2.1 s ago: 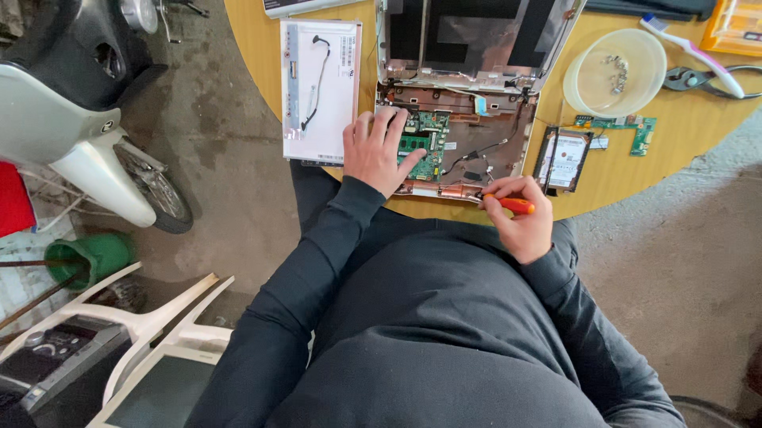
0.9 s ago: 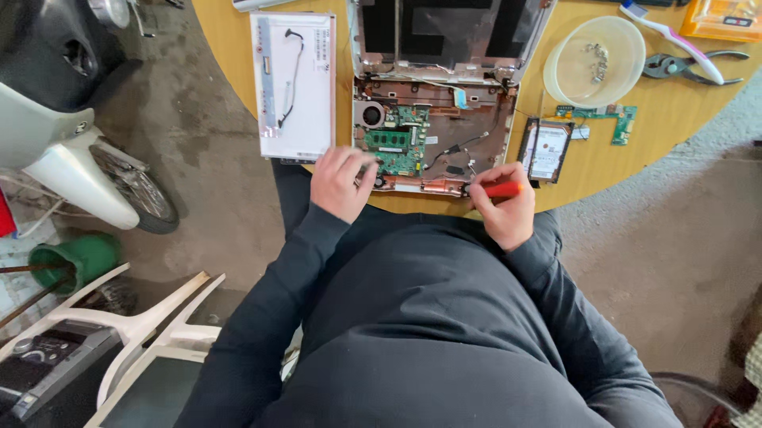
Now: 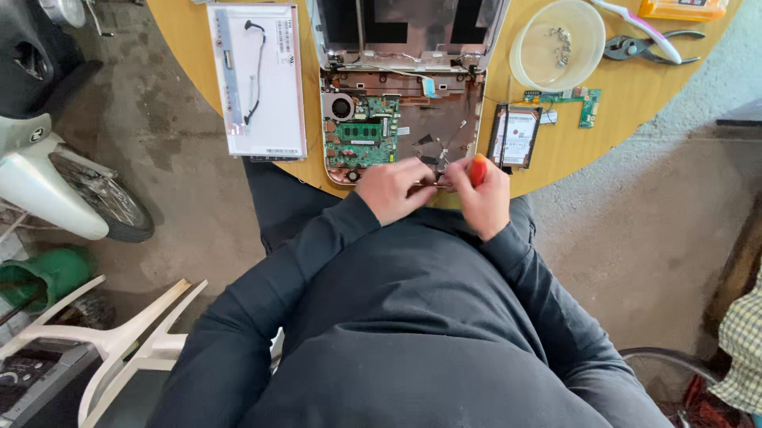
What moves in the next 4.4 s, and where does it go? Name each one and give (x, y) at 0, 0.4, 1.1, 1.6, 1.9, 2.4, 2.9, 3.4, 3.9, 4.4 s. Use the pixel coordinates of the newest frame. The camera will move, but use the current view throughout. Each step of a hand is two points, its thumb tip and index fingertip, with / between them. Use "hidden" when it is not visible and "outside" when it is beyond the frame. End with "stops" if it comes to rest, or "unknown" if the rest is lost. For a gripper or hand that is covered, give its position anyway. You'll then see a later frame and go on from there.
orange-handled screwdriver: (477, 171) (493, 172) (480, 180) (461, 189) (457, 189) (464, 184) (473, 179) (475, 184) stops
thin black wire: hidden hidden hidden hidden hidden (318, 125) (314, 123) (313, 122) (315, 99) (312, 95)
left hand: (432, 189)/(428, 184) (421, 179)/(420, 173) (431, 172)/(423, 172) (425, 188)/(430, 182) (417, 202)/(425, 182) (356, 186)/(338, 195) (331, 177)/(320, 180) (330, 181)/(321, 185) (318, 155)/(313, 149) (312, 149)/(309, 151)
right hand: (450, 163)/(457, 181) (480, 170)/(497, 181) (459, 184)/(481, 191) (459, 192)/(446, 157) (445, 194)/(442, 173) (449, 189)/(449, 161) (466, 182)/(461, 162) (469, 189)/(472, 181) (460, 190)/(463, 180) (460, 188)/(461, 183)

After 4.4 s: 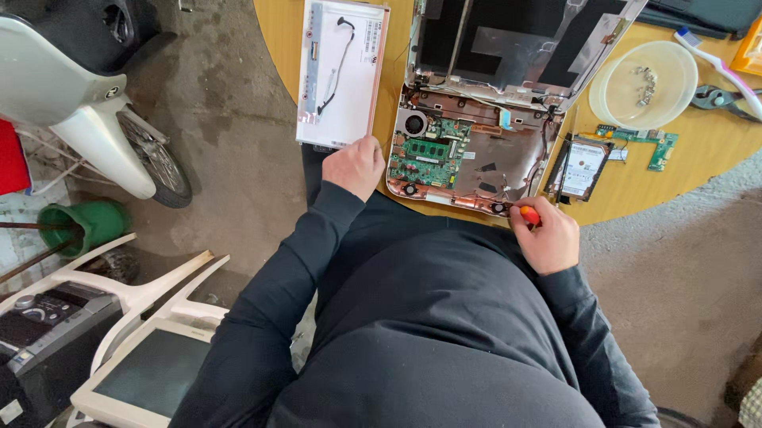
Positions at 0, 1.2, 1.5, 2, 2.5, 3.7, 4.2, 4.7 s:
orange-handled screwdriver: (529, 214) (530, 220) (530, 219) (520, 218) (510, 223) (465, 168) (481, 158) (479, 159)
thin black wire: (388, 97) (395, 79) (387, 83) (396, 113) (395, 126) (424, 111) (431, 103) (433, 101)
left hand: (375, 149)/(372, 151) (391, 80)/(393, 83) (381, 82)/(380, 88) (396, 143)/(403, 126) (389, 136)/(398, 139) (412, 85)/(411, 86) (411, 82)/(410, 82) (408, 77)/(417, 64)
right hand: (515, 212)/(517, 207) (515, 213)/(515, 213) (513, 211)/(511, 211) (501, 213)/(497, 208) (488, 219)/(484, 212) (450, 167)/(444, 162) (468, 160)/(471, 142) (472, 160)/(472, 145)

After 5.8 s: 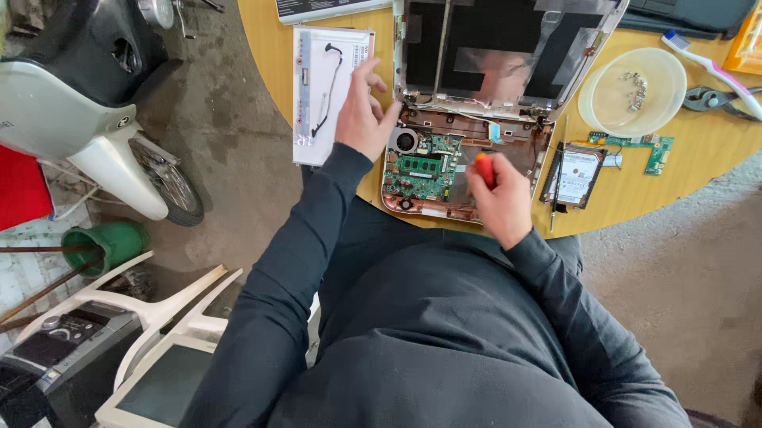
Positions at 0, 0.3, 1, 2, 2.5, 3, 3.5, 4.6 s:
orange-handled screwdriver: (485, 169) (480, 172) (462, 180) (444, 188) (442, 187) (440, 185) (443, 183) (449, 182)
left hand: (397, 103)/(379, 61) (397, 100)/(395, 91) (395, 94)/(393, 76) (397, 94)/(393, 78) stops
right hand: (470, 170)/(474, 175) (470, 176)/(475, 163) (455, 184)/(456, 161) (442, 191)/(432, 165) (440, 192)/(430, 166) (440, 191)/(427, 166) (440, 187)/(428, 165) (455, 190)/(439, 159)

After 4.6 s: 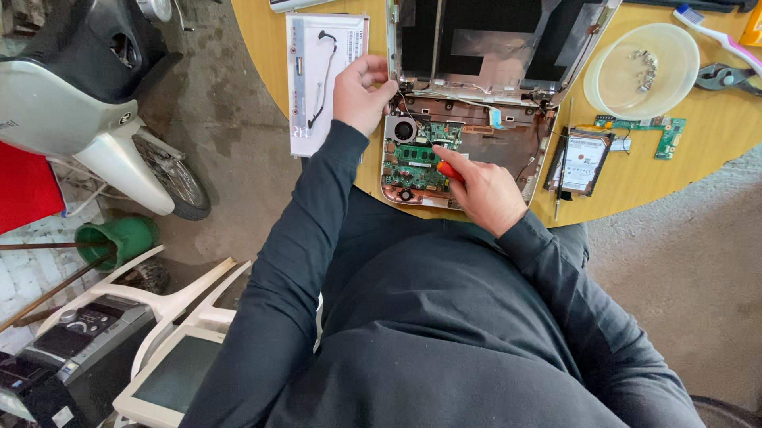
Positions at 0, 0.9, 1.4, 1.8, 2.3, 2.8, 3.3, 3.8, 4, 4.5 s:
orange-handled screwdriver: (449, 170) (443, 171) (447, 170) (446, 169) (443, 171) (454, 165) (463, 117) (440, 69) (435, 72) (439, 65)
thin black wire: (412, 114) (410, 115) (410, 114) (412, 114) (414, 116) (412, 114) (422, 96) (409, 44) stops
left hand: (395, 83)/(392, 66) (394, 80)/(390, 65) (392, 79)/(392, 68) (384, 91)/(390, 93) (397, 94)/(397, 94) (394, 99)/(392, 97) (396, 102)/(401, 99) (395, 105)/(396, 101) (397, 104)/(395, 100) (398, 92)/(399, 95)
right hand: (454, 178)/(438, 147) (449, 178)/(431, 148) (453, 179)/(437, 147) (457, 176)/(438, 146) (450, 177)/(435, 149) (446, 168)/(460, 178) (447, 125)/(441, 124) (426, 76)/(420, 78) (425, 77)/(418, 79) (427, 73)/(419, 71)

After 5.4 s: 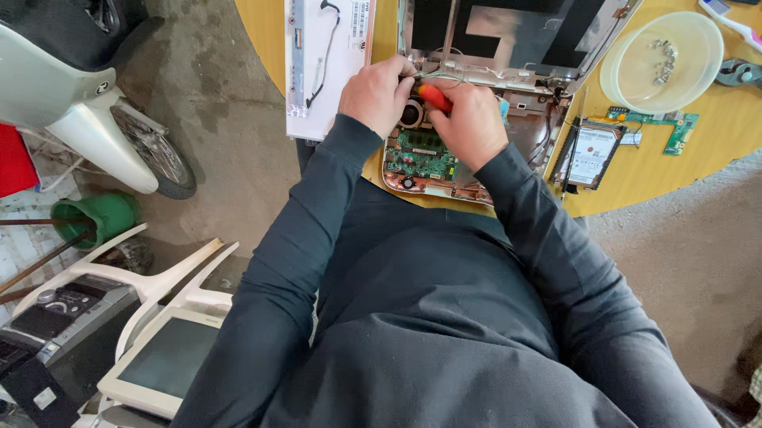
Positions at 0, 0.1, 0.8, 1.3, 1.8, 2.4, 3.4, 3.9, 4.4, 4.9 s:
orange-handled screwdriver: (433, 96) (426, 98) (440, 127) (473, 209) (471, 140) (428, 112) (424, 114) stops
thin black wire: (417, 69) (418, 73) (426, 95) (431, 103) (428, 113) (414, 85) stops
left hand: (410, 79)/(408, 80) (411, 78)/(408, 81) (401, 86)/(397, 80) (443, 118)/(437, 130) (440, 148)/(441, 157) (408, 86)/(390, 69) (409, 80)/(403, 64) (407, 82)/(407, 62) stops
right hand: (435, 104)/(426, 83) (434, 106)/(422, 85) (440, 131)/(456, 137) (472, 218)/(472, 207) (451, 152)/(458, 138) (433, 118)/(420, 89) (424, 113)/(416, 75) stops

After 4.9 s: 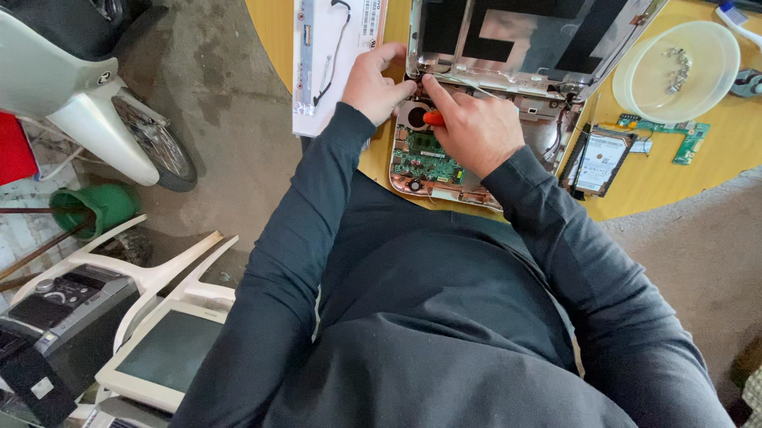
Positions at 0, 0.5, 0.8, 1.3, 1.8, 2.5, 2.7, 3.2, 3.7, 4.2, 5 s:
left hand: (415, 84)/(415, 57) (413, 80)/(410, 53) (419, 81)/(406, 44) (418, 76)/(406, 43) (420, 79)/(406, 44) (408, 88)/(407, 44) (409, 85)/(407, 44) (416, 85)/(408, 50) (413, 78)/(406, 49) (419, 83)/(407, 50) (418, 79)/(404, 41)

